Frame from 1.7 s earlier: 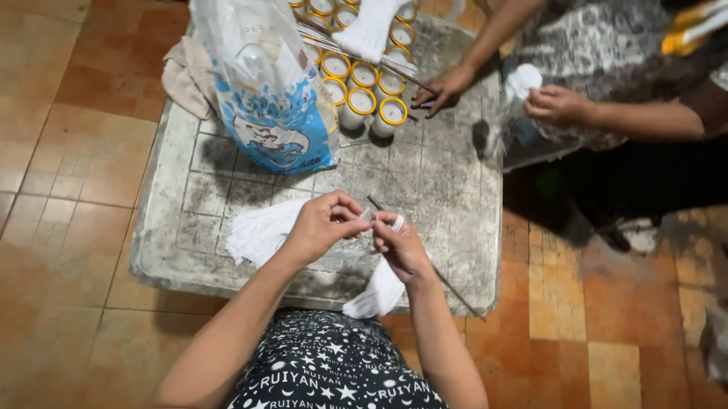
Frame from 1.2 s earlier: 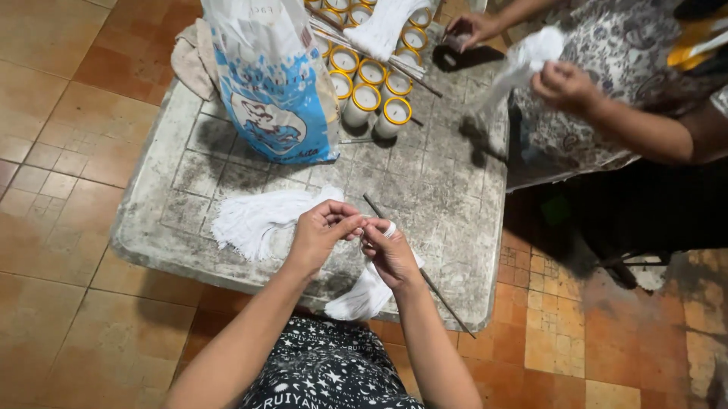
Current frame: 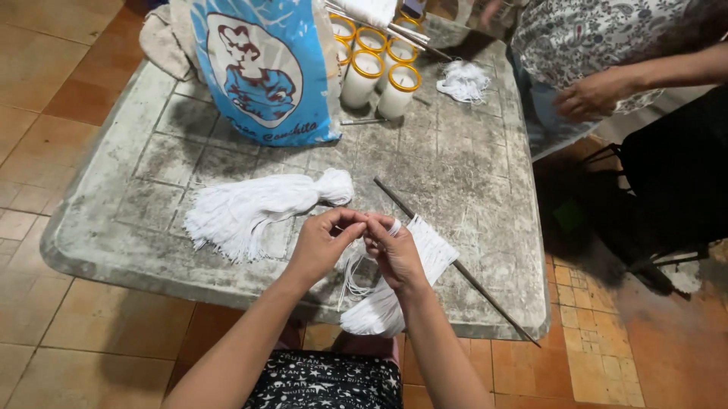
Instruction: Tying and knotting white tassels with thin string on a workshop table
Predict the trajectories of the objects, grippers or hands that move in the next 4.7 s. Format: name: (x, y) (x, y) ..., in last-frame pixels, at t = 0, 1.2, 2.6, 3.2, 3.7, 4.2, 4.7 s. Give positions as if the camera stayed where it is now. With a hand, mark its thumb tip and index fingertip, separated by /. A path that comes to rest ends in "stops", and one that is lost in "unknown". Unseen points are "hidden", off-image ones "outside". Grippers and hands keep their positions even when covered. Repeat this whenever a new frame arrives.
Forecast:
bunch of thin white strings: (378, 232) (433, 216) (363, 211) (368, 219) stops
left hand: (365, 224)/(367, 219) (295, 216)/(293, 210) (355, 231)/(357, 223) (355, 210)/(355, 198) (359, 215)/(352, 217) (350, 211)/(355, 202) (350, 210)/(349, 212)
right hand: (370, 220)/(367, 218) (451, 197)/(454, 200) (337, 212)/(341, 206) (361, 212)/(366, 212) (362, 210)/(365, 210) (361, 215)/(363, 218) (362, 210)/(359, 218)

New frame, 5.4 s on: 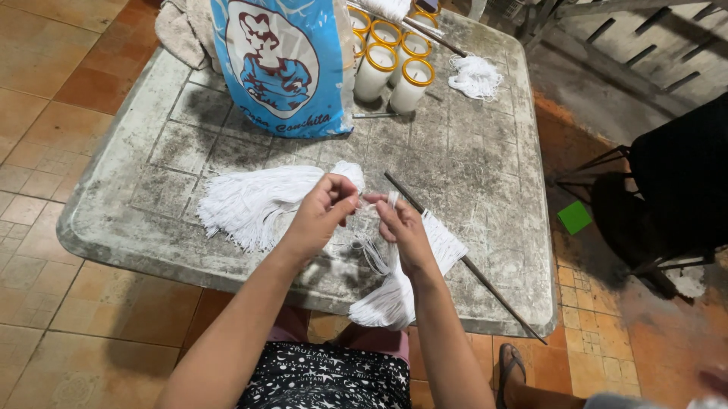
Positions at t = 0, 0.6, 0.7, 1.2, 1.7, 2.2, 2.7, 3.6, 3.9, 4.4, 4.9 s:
bunch of thin white strings: (381, 211) (373, 221) (374, 219) (372, 218) (376, 212) (366, 225) (354, 228) (364, 228) (361, 231) (348, 241) (375, 241)
left hand: (354, 199)/(352, 190) (357, 198)/(354, 186) (356, 200)/(353, 188) (357, 203)/(356, 189) (352, 212)/(347, 197) (341, 196)/(335, 184) (349, 199)/(342, 191) (344, 224)/(345, 221) (342, 229)/(338, 219) (320, 212)/(326, 199) (314, 235)/(319, 225)
right hand: (378, 202)/(368, 200) (349, 226)/(352, 208) (359, 212)/(357, 211) (357, 215)/(359, 216) (366, 210)/(366, 203) (355, 226)/(356, 226) (346, 231)/(347, 232) (355, 222)/(353, 221) (344, 229)/(346, 230) (339, 248)/(343, 252) (369, 238)/(368, 236)

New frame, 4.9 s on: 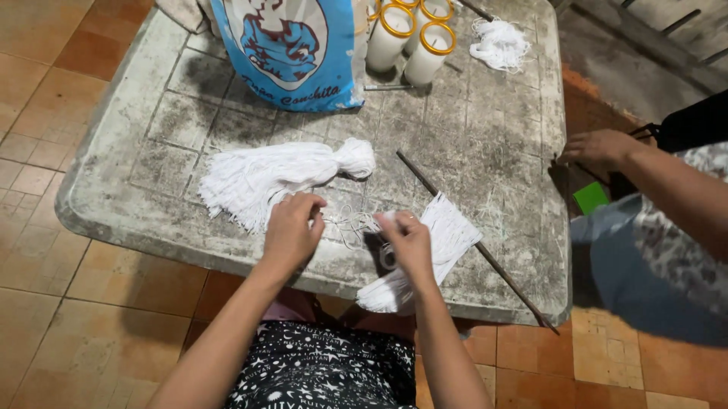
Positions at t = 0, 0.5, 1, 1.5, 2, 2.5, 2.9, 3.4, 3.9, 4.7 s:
bunch of thin white strings: (384, 228) (381, 217) (377, 196) (405, 143) (506, 90) (438, 149) (376, 195) (372, 187) (365, 187) (502, 28)
left hand: (320, 220)/(325, 209) (358, 207)/(351, 207) (355, 174)/(361, 171) (373, 193)/(366, 204) (438, 135)/(403, 59) (390, 161)/(382, 188) (337, 153)/(343, 146) (338, 150)/(346, 151) (339, 152)/(347, 154) (382, 46)/(402, 52)
right hand: (378, 224)/(377, 222) (381, 195)/(368, 193) (370, 177)/(363, 186) (438, 96)/(425, 90) (531, 56)/(523, 35) (491, 96)/(476, 82) (370, 169)/(375, 165) (374, 145)/(373, 147) (364, 145)/(368, 148) outside

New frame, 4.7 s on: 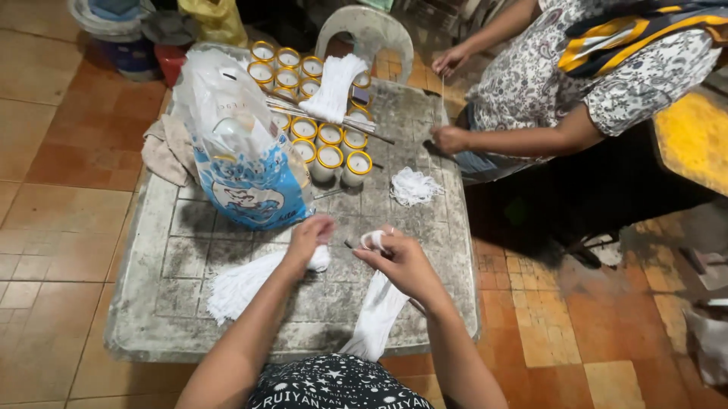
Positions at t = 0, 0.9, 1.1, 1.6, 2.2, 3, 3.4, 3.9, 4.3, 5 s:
bunch of thin white strings: (373, 240) (417, 248) (399, 260) (391, 272) (387, 268) (381, 277) (378, 280) (384, 272) (403, 263) (416, 263)
left hand: (321, 221)/(333, 218) (330, 256)/(336, 264) (346, 264)/(347, 277) (343, 258)/(348, 268) (352, 259)/(340, 250) (360, 263)/(358, 266) (358, 270)/(356, 266) (363, 282)/(358, 269) (362, 287)/(356, 277) (340, 251)/(342, 244)
right hand: (356, 258)/(361, 255) (410, 246)/(411, 242) (418, 239)/(418, 239) (406, 246)/(400, 246) (365, 269)/(362, 270) (359, 273)/(359, 278) (351, 284)/(355, 276) (376, 262)/(369, 258) (404, 250)/(398, 243) (398, 253)/(396, 247)

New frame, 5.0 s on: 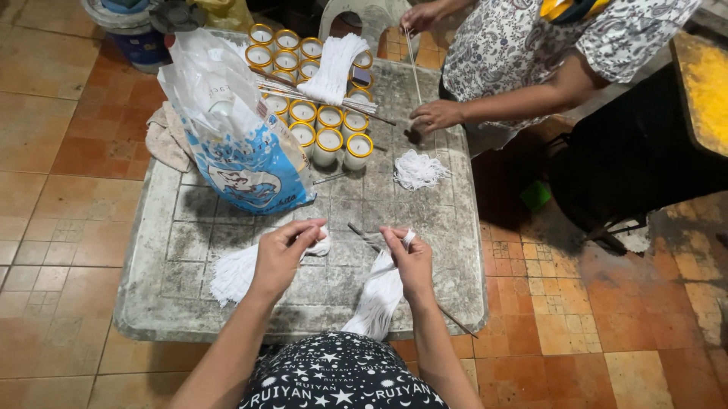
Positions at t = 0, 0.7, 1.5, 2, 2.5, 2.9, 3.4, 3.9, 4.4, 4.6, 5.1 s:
bunch of thin white strings: (400, 241) (380, 240) (385, 244) (399, 228) (393, 228) (400, 265) (373, 253) (388, 228) (378, 241) (377, 244) (380, 237)
left hand: (319, 228)/(322, 222) (358, 247)/(343, 230) (337, 254)/(337, 235) (310, 251)/(309, 246) (287, 230)/(288, 221) (269, 210)/(262, 197) (347, 253)/(355, 242) (347, 238)/(342, 226) (358, 239)/(339, 231) (360, 241)/(350, 230) (359, 267)/(349, 215)
right hand: (384, 231)/(382, 226) (368, 239)/(358, 233) (402, 218)/(407, 211) (433, 214)/(428, 211) (424, 223)/(420, 218) (423, 230)/(417, 225) (342, 265)/(344, 261) (357, 229)/(360, 222) (364, 241)/(366, 236) (360, 240)/(364, 236) (363, 233)/(369, 230)

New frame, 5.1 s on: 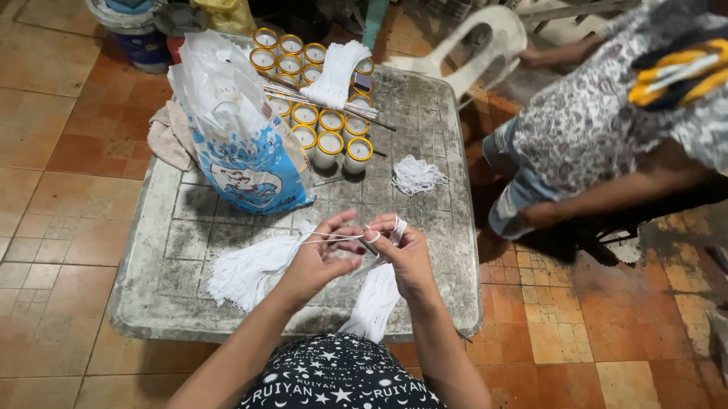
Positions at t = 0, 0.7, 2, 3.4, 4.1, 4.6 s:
bunch of thin white strings: (381, 235) (399, 261) (352, 281) (383, 271) (417, 246) (391, 253)
left hand: (361, 264)/(352, 213) (290, 211)/(314, 206) (314, 270)/(329, 283) (204, 272)/(209, 270) (192, 264)/(198, 262) (344, 253)/(353, 254)
right hand: (365, 232)/(371, 229) (392, 264)/(396, 261) (351, 266)/(343, 270) (397, 245)/(393, 244) (428, 230)/(420, 229) (359, 256)/(363, 248)

